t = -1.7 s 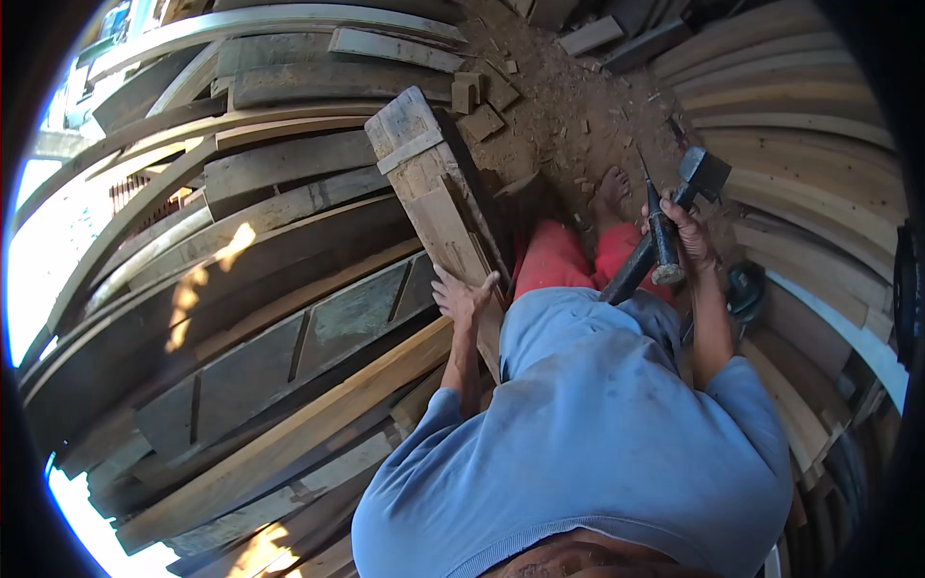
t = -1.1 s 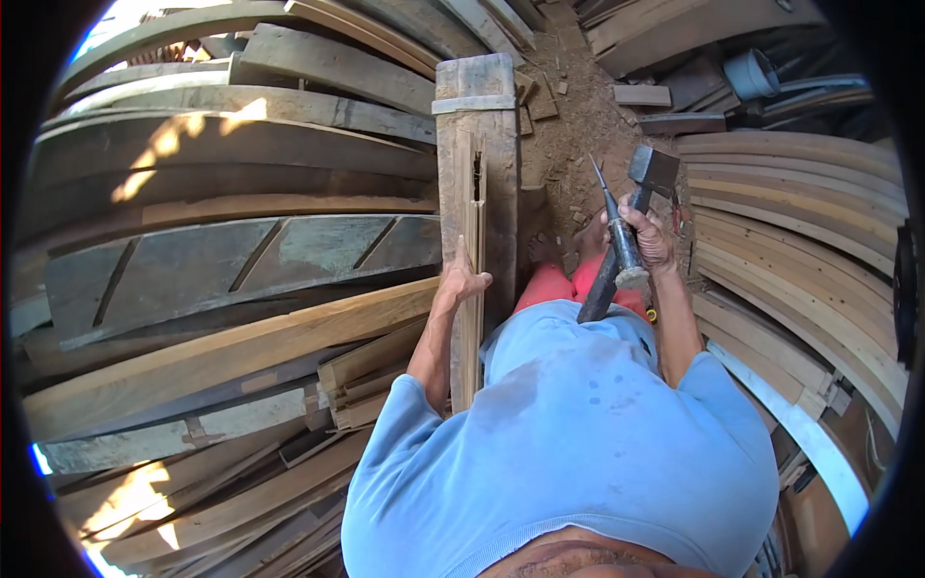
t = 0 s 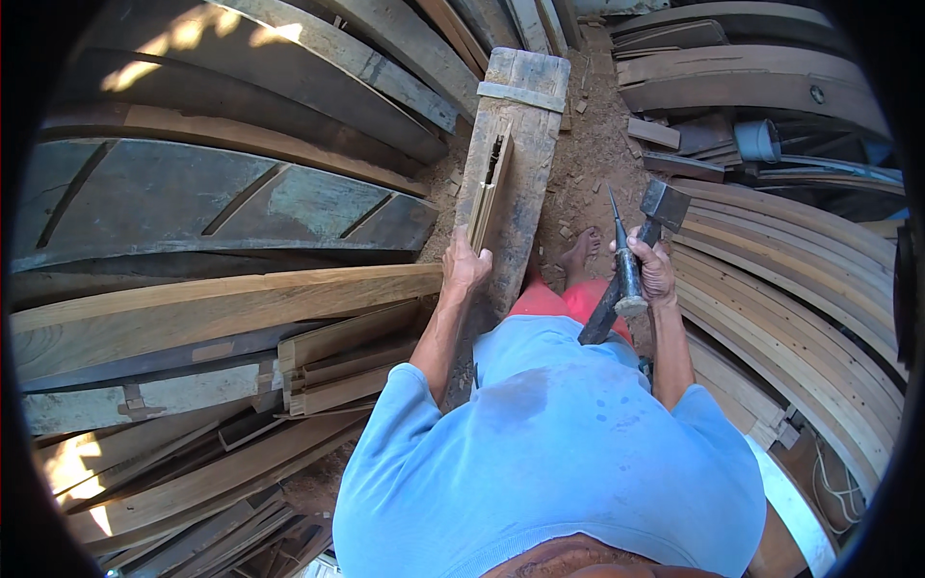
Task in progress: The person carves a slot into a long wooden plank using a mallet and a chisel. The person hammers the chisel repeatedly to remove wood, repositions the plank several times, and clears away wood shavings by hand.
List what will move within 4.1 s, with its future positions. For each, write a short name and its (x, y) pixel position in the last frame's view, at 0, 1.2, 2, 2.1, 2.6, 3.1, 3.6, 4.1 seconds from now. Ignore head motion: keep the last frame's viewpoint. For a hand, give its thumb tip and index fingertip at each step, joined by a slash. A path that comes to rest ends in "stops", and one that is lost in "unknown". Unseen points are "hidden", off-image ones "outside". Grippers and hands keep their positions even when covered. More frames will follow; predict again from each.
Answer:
long wooden plank with slots: (481, 217) (485, 217) (488, 217) (489, 217) (483, 226) (494, 234) stops
dark square-headed mallet: (649, 236) (530, 202) (530, 114) stops
chisel with dark handle: (624, 257) (488, 211) (488, 211) (488, 211) (482, 276) (556, 137) (519, 153) (493, 186)
left hand: (482, 251)/(464, 224) (498, 249)/(467, 224) (491, 253)/(472, 228) (492, 252)/(474, 227) (486, 254)/(472, 228) (491, 284)/(473, 242) stops
right hand: (632, 238)/(631, 241) (518, 217)/(526, 218) (544, 181)/(533, 162) (533, 217)/(520, 201) (519, 272)/(504, 268) (540, 166)/(532, 157) (509, 144)/(505, 133) (500, 175)/(487, 166)

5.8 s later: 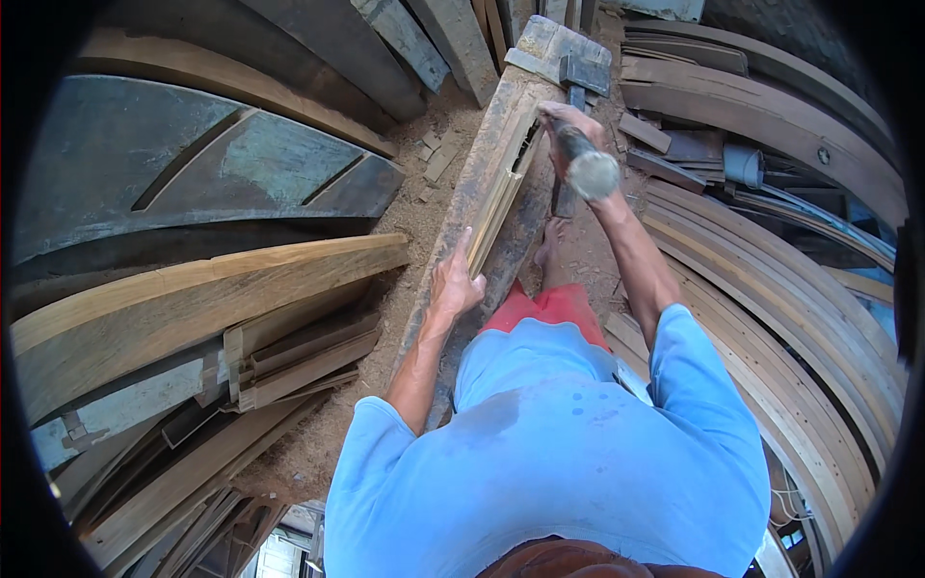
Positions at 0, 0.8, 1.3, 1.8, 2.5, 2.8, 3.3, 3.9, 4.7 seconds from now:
long wooden plank with slots: (487, 228) (497, 237) (506, 241) (500, 237) (491, 231) (479, 249) (471, 264) (446, 328) (450, 356)
dark square-headed mallet: (578, 91) (578, 91) (578, 91) (578, 91) (578, 91) (578, 91) (578, 91) (578, 100) (627, 253)
chisel with dark handle: (574, 149) (621, 160) (616, 148) (544, 157) (580, 137) (584, 137) (578, 141) (576, 113) (628, 232)
left hand: (477, 279)/(463, 228) (496, 286)/(480, 234) (507, 289)/(495, 239) (494, 288)/(480, 233) (479, 285)/(467, 228) (464, 299)/(457, 249) (469, 307)/(450, 262) (445, 359)/(429, 322) (522, 270)/(489, 238)
right hand: (546, 118)/(541, 107) (575, 162)/(568, 155) (603, 168)/(609, 176) (543, 189)/(556, 188) (563, 168)/(557, 163) (577, 169)/(575, 164) (574, 168)/(580, 165) (568, 141)/(587, 128) (630, 255)/(634, 257)

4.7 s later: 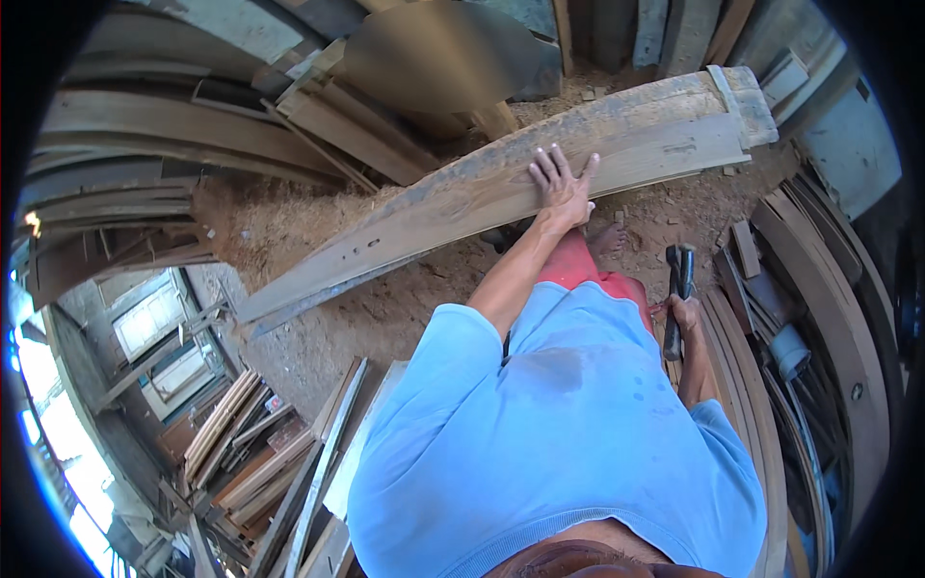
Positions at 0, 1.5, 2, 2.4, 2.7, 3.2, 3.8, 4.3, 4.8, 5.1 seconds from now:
long wooden plank with slots: (484, 199) (344, 254) stops
dark square-headed mallet: (673, 289) (444, 309) (422, 355) (377, 377) (320, 394) (289, 365) (263, 345) (236, 379) (228, 413) (224, 419)
chisel with dark handle: (687, 277) (512, 277) (473, 323) (431, 342) (382, 354) (342, 322) (328, 316) (299, 344) (261, 335) (297, 324)
left hand: (594, 208)/(598, 157) (343, 281)/(343, 239) (344, 266)/(351, 230) (346, 248)/(354, 218) (350, 249)/(360, 215) (350, 251)/(360, 219) (319, 295)/(330, 282) (301, 357)/(301, 353) (267, 348)/(269, 343) (304, 340)/(303, 335)
right hand: (670, 300)/(670, 307) (499, 307)/(516, 308) (451, 337)/(463, 339) (411, 346)/(417, 347) (359, 359)/(362, 360) (326, 329)/(336, 330) (314, 325)/(327, 327) (301, 352)/(314, 346) (301, 403)/(310, 406) (261, 421)/(268, 426)

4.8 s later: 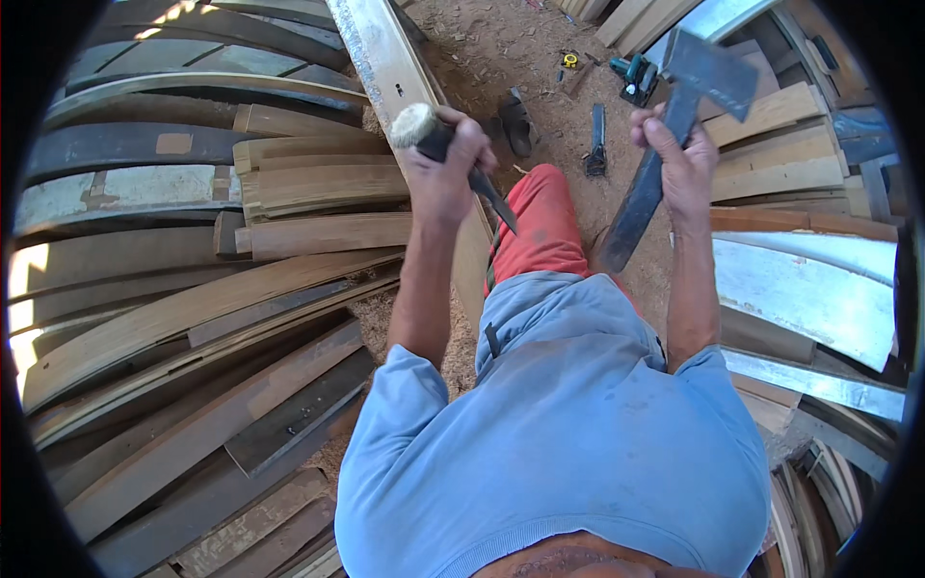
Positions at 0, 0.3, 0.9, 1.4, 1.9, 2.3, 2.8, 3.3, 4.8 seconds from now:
dark square-headed mallet: (682, 113) (746, 141) (715, 130) (650, 106) (532, 143) (665, 118) (652, 118) (589, 123) (539, 171)
chisel with dark handle: (451, 153) (461, 121) (463, 129) (469, 155) (468, 142) (468, 132) (484, 139) (482, 132) (488, 193)
left hand: (476, 128)/(465, 125) (495, 110)/(484, 113) (492, 119)/(481, 122) (502, 153)/(490, 149) (496, 145)/(491, 132) (496, 124)/(488, 126) (510, 134)/(503, 134) (502, 120)/(492, 123) (518, 181)/(508, 175)
right hand: (650, 119)/(651, 107) (713, 130)/(707, 96) (684, 127)/(674, 94) (565, 109)/(563, 94) (525, 165)/(526, 148) (608, 123)/(612, 115) (589, 117)/(595, 107) (569, 143)/(578, 132) (546, 194)/(551, 183)

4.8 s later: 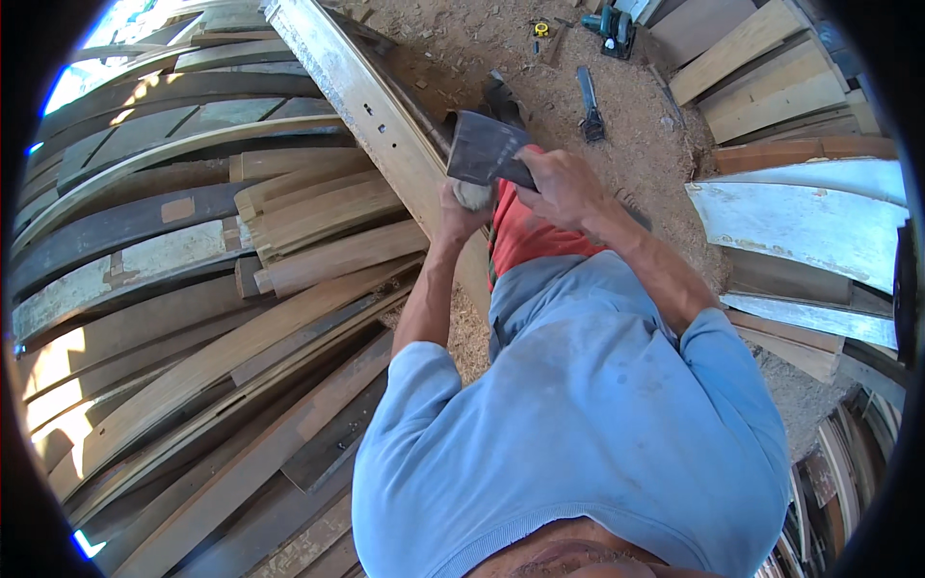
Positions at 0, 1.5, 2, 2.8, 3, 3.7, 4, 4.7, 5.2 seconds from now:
dark square-headed mallet: (509, 162) (547, 104) (555, 111) (599, 97) (516, 140) (620, 98) (572, 111) (595, 106) (562, 123)
chisel with dark handle: (470, 192) (454, 129) (425, 129) (464, 138) (477, 163) (458, 139) (480, 145) (460, 142) (476, 145)
left hand: (497, 173)/(485, 170) (481, 124)/(474, 118) (452, 114)/(444, 119) (490, 130)/(482, 130) (498, 154)/(488, 146) (486, 131)/(479, 134) (502, 142)/(495, 140) (488, 134)/(482, 137) (501, 141)/(494, 141)
right hand: (520, 184)/(525, 170) (531, 130)/(537, 114) (537, 139)/(545, 123) (560, 117)/(566, 106) (527, 162)/(533, 150) (585, 118)/(592, 109) (549, 138)/(555, 124) (574, 130)/(581, 119) (545, 147)/(553, 131)

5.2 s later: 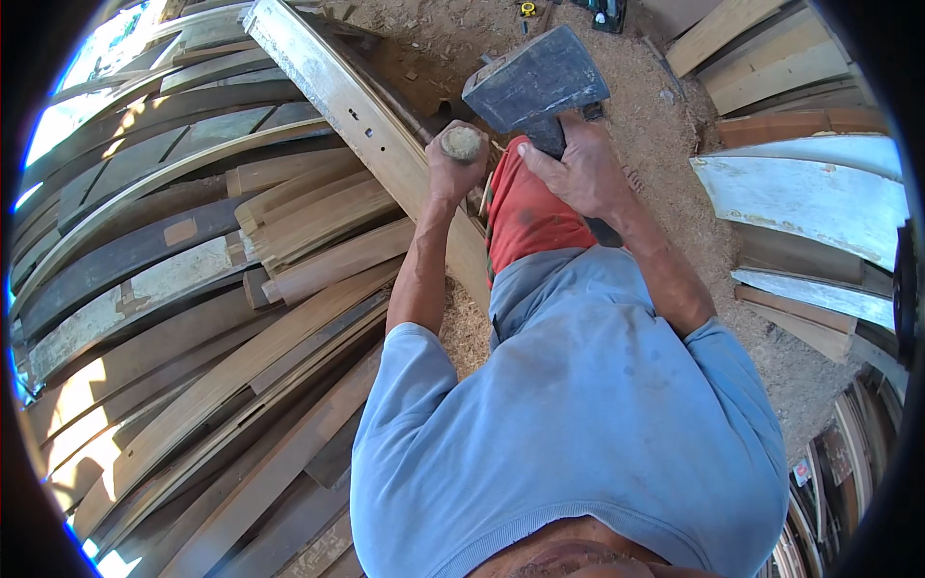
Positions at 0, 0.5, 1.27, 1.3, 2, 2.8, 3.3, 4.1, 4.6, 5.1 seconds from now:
long wooden plank with slots: (384, 150) (384, 150) (384, 150) (384, 150) (384, 150) (389, 156) (402, 179) (432, 233) (408, 205) (408, 205)
dark square-headed mallet: (542, 118) (515, 124) (557, 154) (558, 156) (624, 130) (625, 136) (650, 99) (574, 98) (528, 83) (400, 119)
chisel with dark handle: (461, 144) (471, 151) (426, 256) (427, 256) (602, 173) (609, 179) (639, 143) (593, 144) (545, 128) (364, 204)
left hand: (487, 138)/(479, 138) (498, 149)/(490, 136) (478, 222)/(467, 213) (478, 220)/(468, 211) (614, 215)/(621, 191) (437, 196)/(402, 199) (489, 248)/(416, 246) (470, 260)/(441, 261) (468, 229)/(412, 228) (368, 163)/(359, 174)
right hand: (525, 148)/(534, 128) (514, 156)/(520, 131) (526, 183)/(533, 187) (528, 182)/(536, 187) (610, 148)/(597, 145) (605, 146)/(603, 144) (630, 113)/(631, 112) (568, 124)/(571, 122) (516, 107)/(526, 108) (399, 142)/(422, 143)

